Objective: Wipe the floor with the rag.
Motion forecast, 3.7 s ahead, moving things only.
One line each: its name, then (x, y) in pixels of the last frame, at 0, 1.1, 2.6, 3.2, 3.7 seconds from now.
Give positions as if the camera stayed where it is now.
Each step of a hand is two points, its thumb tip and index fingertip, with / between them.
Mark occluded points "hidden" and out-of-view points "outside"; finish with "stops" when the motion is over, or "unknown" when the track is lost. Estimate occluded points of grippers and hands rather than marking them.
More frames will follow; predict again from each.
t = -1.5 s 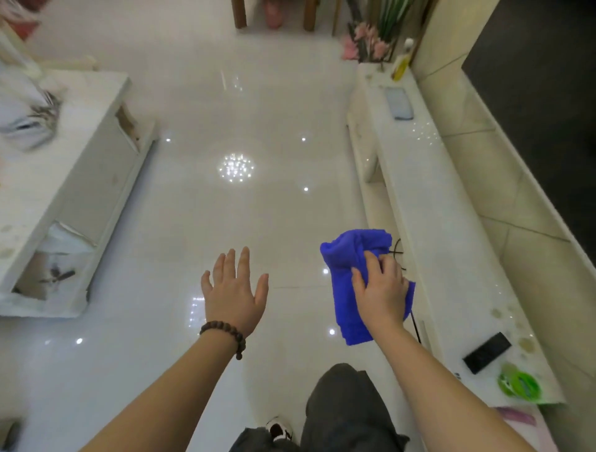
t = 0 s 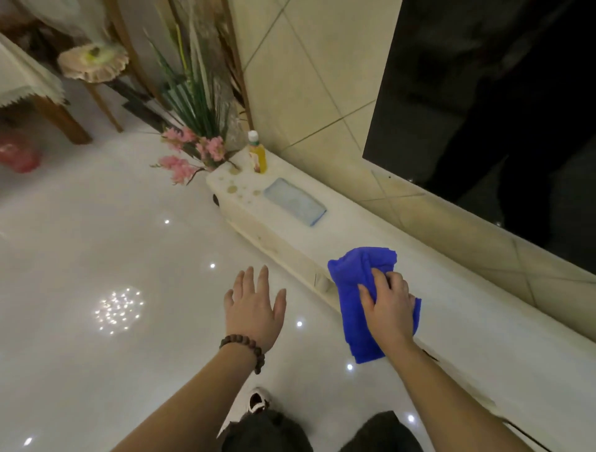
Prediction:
dark blue rag: (368, 298) (332, 169) (354, 238) (357, 243) (357, 245)
left hand: (282, 286)/(262, 264) (319, 164)/(329, 168) (323, 241)/(331, 225) (341, 244)/(340, 226) (338, 242)/(340, 223)
right hand: (362, 287)/(372, 277) (345, 159)/(342, 160) (361, 262)/(370, 263) (350, 247)/(363, 238) (365, 260)/(385, 260)

